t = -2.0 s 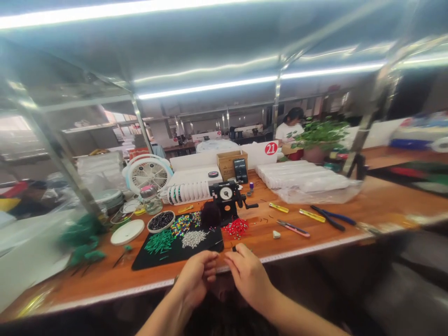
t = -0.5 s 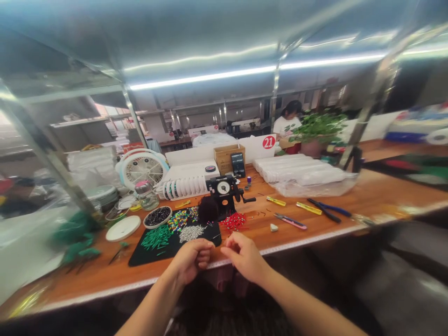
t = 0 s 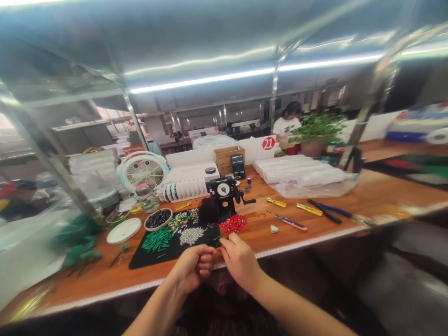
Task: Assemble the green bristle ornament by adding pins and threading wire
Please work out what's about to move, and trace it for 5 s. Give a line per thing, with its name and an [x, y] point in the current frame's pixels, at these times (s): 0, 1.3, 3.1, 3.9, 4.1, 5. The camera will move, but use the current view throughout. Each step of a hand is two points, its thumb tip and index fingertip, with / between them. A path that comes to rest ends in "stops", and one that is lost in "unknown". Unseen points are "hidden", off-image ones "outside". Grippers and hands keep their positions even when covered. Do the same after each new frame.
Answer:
small green bristle ornament with wire: [217, 248] [212, 242] [208, 245] [212, 247] [212, 246] [210, 237]
right hand: [225, 245]/[220, 246] [217, 237]/[214, 243] [213, 247]/[210, 254] [218, 249]/[216, 256] [218, 251]/[216, 257] [210, 228]/[208, 233]

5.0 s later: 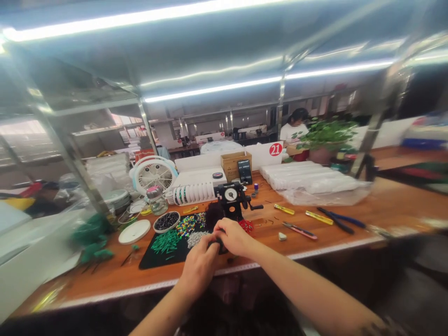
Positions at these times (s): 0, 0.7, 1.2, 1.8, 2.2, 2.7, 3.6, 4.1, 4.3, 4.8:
small green bristle ornament with wire: [218, 240] [213, 239] [214, 248] [213, 236] [212, 246] [213, 236] [223, 236] [225, 239] [226, 240] [227, 243]
left hand: [215, 250]/[222, 251] [214, 249]/[219, 250] [212, 242]/[212, 249] [214, 249]/[217, 251] [212, 245]/[212, 250] [213, 248]/[218, 249] [220, 235]/[223, 240] [224, 238]/[226, 240] [227, 242]/[226, 245] [230, 246]/[228, 249]
right hand: [218, 231]/[216, 237] [217, 237]/[213, 242] [216, 250]/[220, 254] [216, 232]/[214, 236] [218, 249]/[214, 256] [217, 231]/[215, 235] [224, 227]/[225, 232] [226, 228]/[228, 234] [226, 229]/[229, 234] [230, 240]/[229, 245]

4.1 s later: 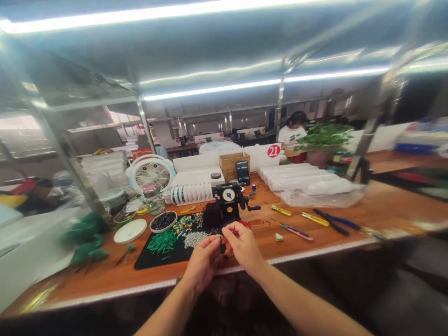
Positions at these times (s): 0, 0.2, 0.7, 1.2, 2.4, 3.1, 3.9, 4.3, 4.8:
small green bristle ornament with wire: [222, 240] [224, 241] [224, 243] [222, 241] [223, 245] stops
left hand: [221, 239]/[223, 241] [224, 243]/[223, 246] [227, 247]/[225, 250] [222, 243]/[223, 248] [223, 248]/[221, 252] [223, 248]/[221, 253] [229, 252]/[225, 257] [234, 254]/[229, 260] [230, 252]/[226, 258]
right hand: [223, 228]/[225, 235] [224, 230]/[226, 235] [227, 241]/[227, 246] [224, 235]/[224, 238] [224, 246]/[228, 249] [224, 246]/[228, 250] [228, 255]/[227, 250] [225, 250]/[227, 248] [225, 249]/[228, 251]

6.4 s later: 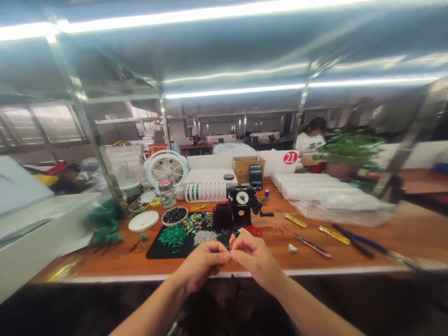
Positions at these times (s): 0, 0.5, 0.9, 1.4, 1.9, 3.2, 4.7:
small green bristle ornament with wire: [230, 251] [230, 257] [230, 259] [230, 258] [227, 277] [228, 259] [233, 258]
left hand: [232, 255]/[224, 258] [233, 264]/[228, 268] [234, 266]/[230, 270] [232, 269]/[228, 273] [240, 287]/[232, 294] [227, 260]/[225, 267] [234, 258]/[230, 262]
right hand: [232, 253]/[237, 257] [232, 253]/[235, 259] [233, 260]/[238, 263] [231, 259]/[230, 254] [236, 277]/[235, 283] [229, 262]/[226, 273] [232, 260]/[226, 265]

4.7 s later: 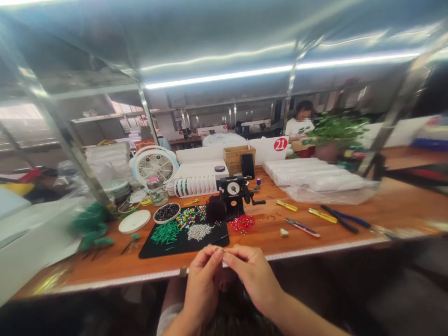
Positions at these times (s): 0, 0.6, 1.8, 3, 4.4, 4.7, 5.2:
right hand: [222, 254]/[217, 259] [222, 256]/[219, 264] [225, 259]/[223, 270] [227, 263]/[223, 273] [226, 259]/[225, 271] [227, 254]/[224, 268] [224, 259]/[224, 272]

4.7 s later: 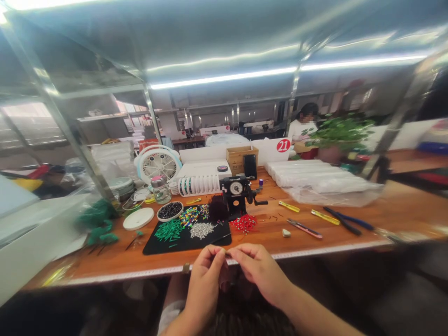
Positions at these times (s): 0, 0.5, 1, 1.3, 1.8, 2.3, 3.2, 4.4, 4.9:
right hand: [230, 251]/[227, 265] [227, 256]/[227, 268] [228, 257]/[226, 269] [228, 259]/[226, 271] [229, 260]/[225, 268] [229, 258]/[227, 271] [230, 261]/[226, 271] [230, 259]/[228, 268] [230, 257]/[228, 268]

